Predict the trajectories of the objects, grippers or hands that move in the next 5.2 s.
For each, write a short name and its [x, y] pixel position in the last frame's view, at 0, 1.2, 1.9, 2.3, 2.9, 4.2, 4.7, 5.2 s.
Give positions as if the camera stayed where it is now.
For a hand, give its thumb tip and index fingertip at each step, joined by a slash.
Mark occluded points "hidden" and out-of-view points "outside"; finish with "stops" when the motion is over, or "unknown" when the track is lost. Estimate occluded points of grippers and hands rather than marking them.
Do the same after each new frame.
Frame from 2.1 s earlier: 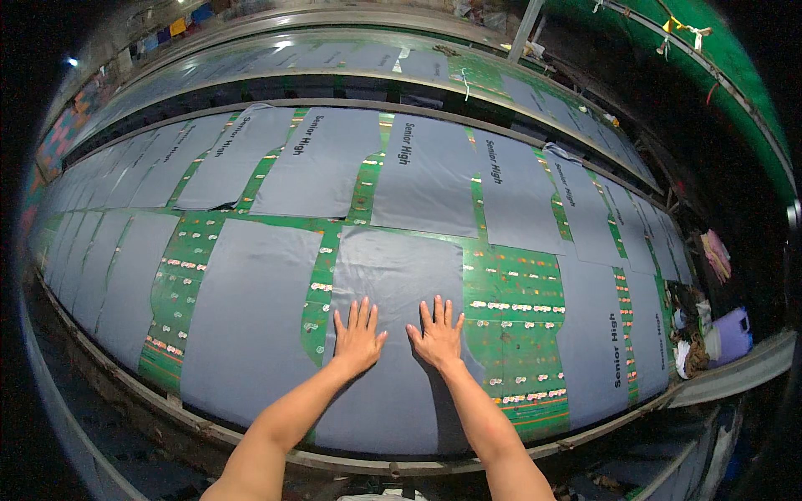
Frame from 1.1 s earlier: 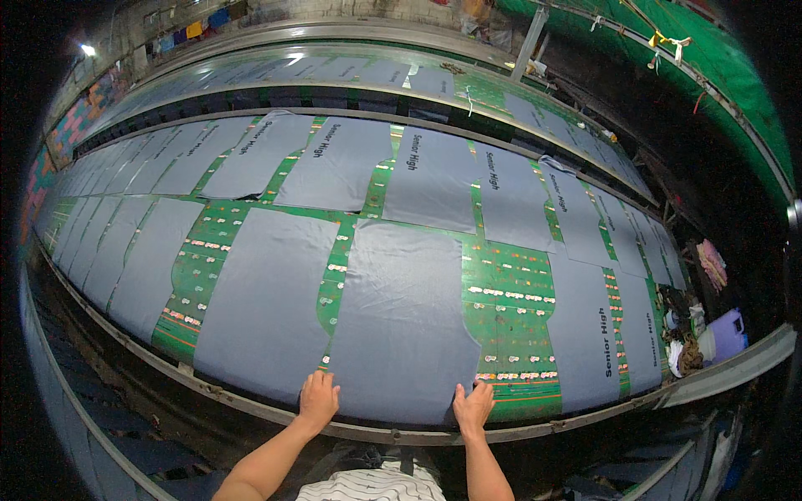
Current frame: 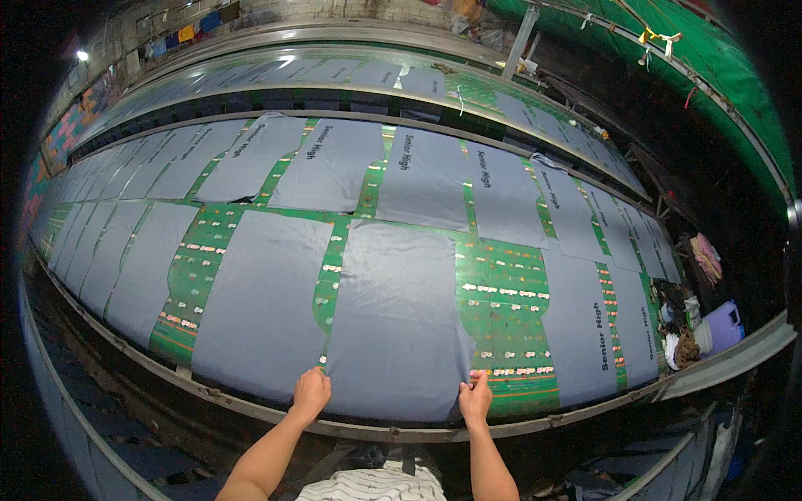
left hand: [326, 378]/[320, 378] [352, 255]/[343, 244] [350, 240]/[343, 240] [388, 357]/[383, 330] [412, 381]/[405, 352] [521, 365]/[514, 344] [588, 340]/[586, 325] [596, 317]/[597, 306]
right hand: [463, 385]/[475, 376] [447, 279]/[448, 269] [447, 265]/[450, 249] [405, 336]/[410, 316] [462, 355]/[485, 341] [575, 380]/[581, 371] [600, 381]/[605, 380] [613, 385]/[614, 384]

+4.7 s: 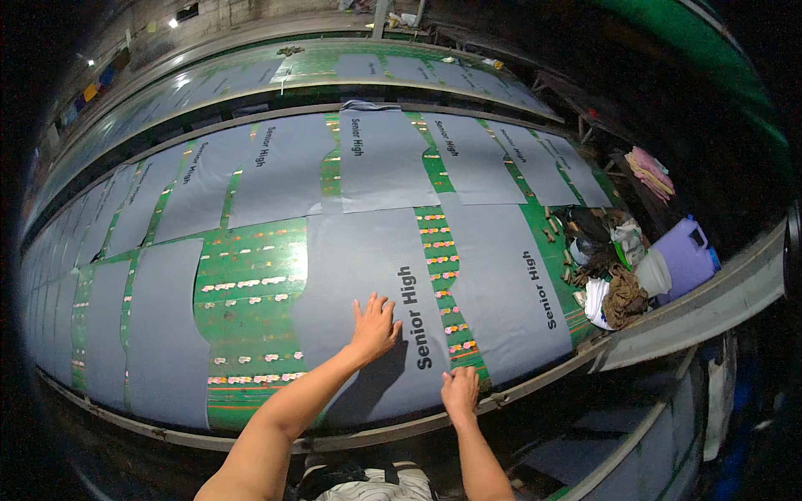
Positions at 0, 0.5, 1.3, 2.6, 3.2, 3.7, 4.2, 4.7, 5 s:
gray-blue fabric panel with Senior High print: [368, 307] [367, 309] [362, 282] [286, 314] [280, 315] [275, 312] [279, 310] [283, 319] [284, 322]
left hand: [398, 324]/[391, 303] [424, 284]/[424, 269] [338, 195]/[335, 169] [261, 404]/[256, 396] [229, 381]/[221, 372] [266, 380]/[260, 376] [238, 410]/[233, 403] [239, 420]/[240, 416] [245, 414]/[245, 398]
right hand: [445, 376]/[456, 373] [431, 395]/[436, 393] [350, 383]/[347, 378] [341, 388]/[346, 385] [321, 379]/[321, 370] [299, 386]/[299, 390] [323, 404]/[327, 391] [342, 414]/[342, 394] [350, 384]/[368, 357]

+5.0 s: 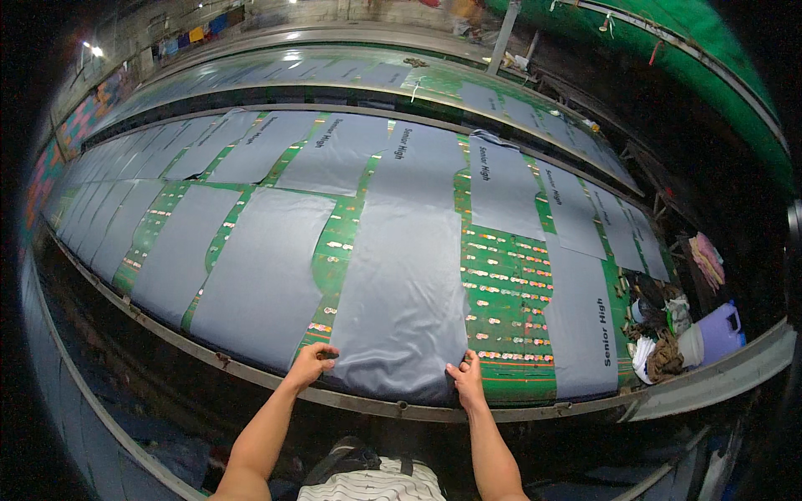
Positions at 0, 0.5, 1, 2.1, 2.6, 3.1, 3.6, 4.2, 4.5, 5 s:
left hand: [332, 368]/[337, 353] [325, 359]/[323, 343] [324, 350]/[323, 339] [343, 266]/[347, 250] [338, 303]/[335, 288] [321, 352]/[320, 341] [325, 351]/[325, 341] [390, 363]/[392, 337] [364, 316]/[357, 296] [346, 264]/[338, 266]
right hand: [446, 365]/[464, 348] [442, 377]/[446, 357] [443, 372]/[449, 361] [441, 283]/[447, 266] [445, 310]/[448, 301] [460, 363]/[460, 355] [464, 355]/[464, 350] [393, 352]/[398, 331] [428, 310]/[442, 299] [445, 278]/[452, 282]

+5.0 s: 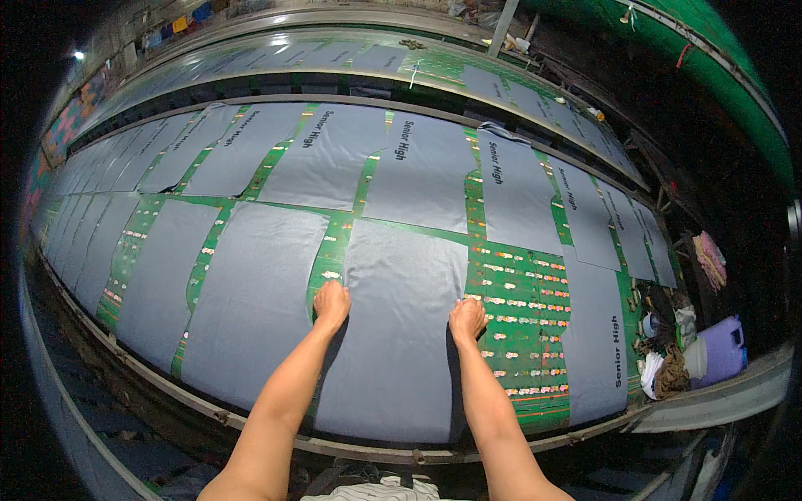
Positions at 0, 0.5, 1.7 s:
left hand: [345, 290]/[336, 292] [344, 302]/[336, 291] [381, 331]/[378, 305]
right hand: [457, 302]/[464, 305] [456, 304]/[464, 304] [402, 350]/[407, 329]

